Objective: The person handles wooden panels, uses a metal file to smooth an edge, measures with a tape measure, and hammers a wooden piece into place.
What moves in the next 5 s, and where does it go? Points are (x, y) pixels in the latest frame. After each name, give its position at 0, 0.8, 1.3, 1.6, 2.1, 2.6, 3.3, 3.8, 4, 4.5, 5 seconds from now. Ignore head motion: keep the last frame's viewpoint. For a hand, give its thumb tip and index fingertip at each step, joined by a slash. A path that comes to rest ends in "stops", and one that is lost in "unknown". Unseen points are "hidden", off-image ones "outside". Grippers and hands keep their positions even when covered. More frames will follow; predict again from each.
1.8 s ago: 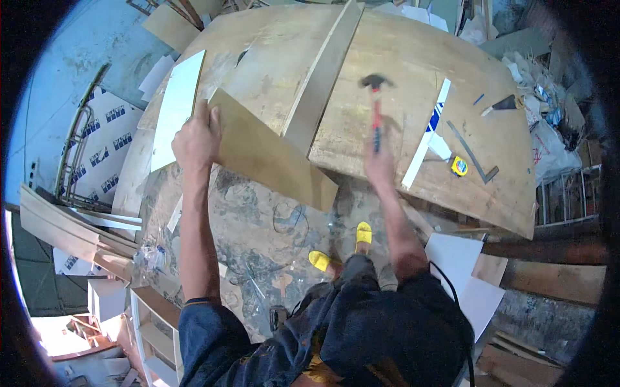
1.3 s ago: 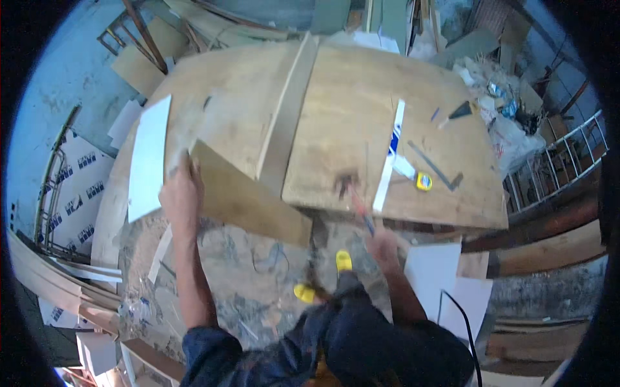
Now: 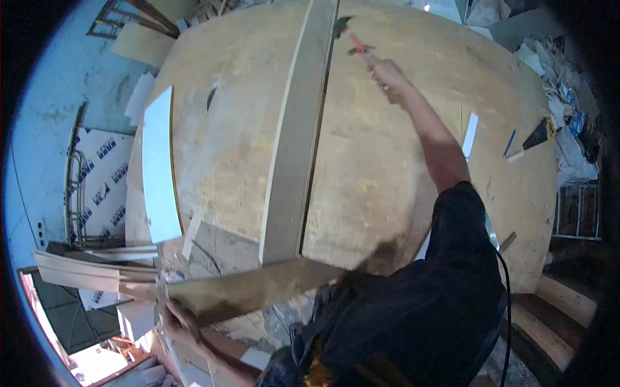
red-handled claw hammer: (358, 46) (319, 26) (324, 33) (319, 35) (367, 69) stops
short brown plywood board: (254, 290) (250, 301) (256, 306) (253, 304) (256, 289) (288, 245) (364, 248) (339, 255) stops
long wooden panel assembly with white face: (300, 126) (300, 126) (300, 126) (300, 126) (300, 126) (300, 126) (301, 169) (303, 173) (310, 164) (252, 180) (227, 181)
wide white laminated panel: (160, 166) (160, 166) (160, 166) (160, 166) (160, 166) (160, 166) (160, 166) (160, 166) (165, 172) (155, 168) (147, 171)
left hand: (167, 301)/(173, 300) (168, 319)/(174, 318) (177, 328)/(180, 327) (183, 330)/(180, 326) (192, 328)/(187, 322) (262, 336)/(253, 337) (319, 338)/(332, 329) (183, 251)/(189, 245) (173, 232)/(182, 229) (149, 220)/(154, 219) (191, 235)/(192, 228)
right hand: (368, 58)/(370, 74) (327, 35)/(321, 48) (315, 43)/(306, 55) (312, 51)/(314, 65) (375, 138)/(380, 129) (298, 268)/(299, 258) (316, 290)/(326, 279) (344, 286)/(355, 279) (350, 277)/(363, 277) (286, 259)/(295, 255) (308, 280)/(309, 276)

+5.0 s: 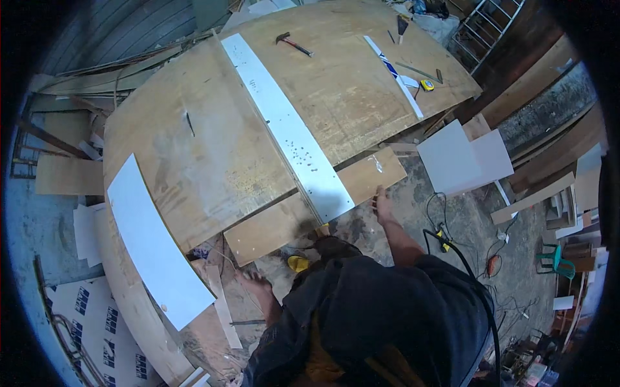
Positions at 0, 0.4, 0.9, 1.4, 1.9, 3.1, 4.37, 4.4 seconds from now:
short brown plywood board: (318, 205) (314, 215) (304, 209) (304, 208) (310, 205) stops
left hand: (247, 269)/(240, 266) (235, 263)/(237, 256) (219, 258)/(227, 251) (233, 252)/(244, 251) (263, 253)/(271, 255) (430, 203)/(427, 193) (425, 92)/(418, 84) (426, 92)/(420, 84)
right hand: (377, 188)/(374, 193) (372, 196)/(380, 193) (354, 193)/(362, 189) (356, 194)/(356, 190) (377, 287)/(377, 286) (433, 243)/(429, 245) (442, 218)/(438, 225) (444, 214)/(440, 219)

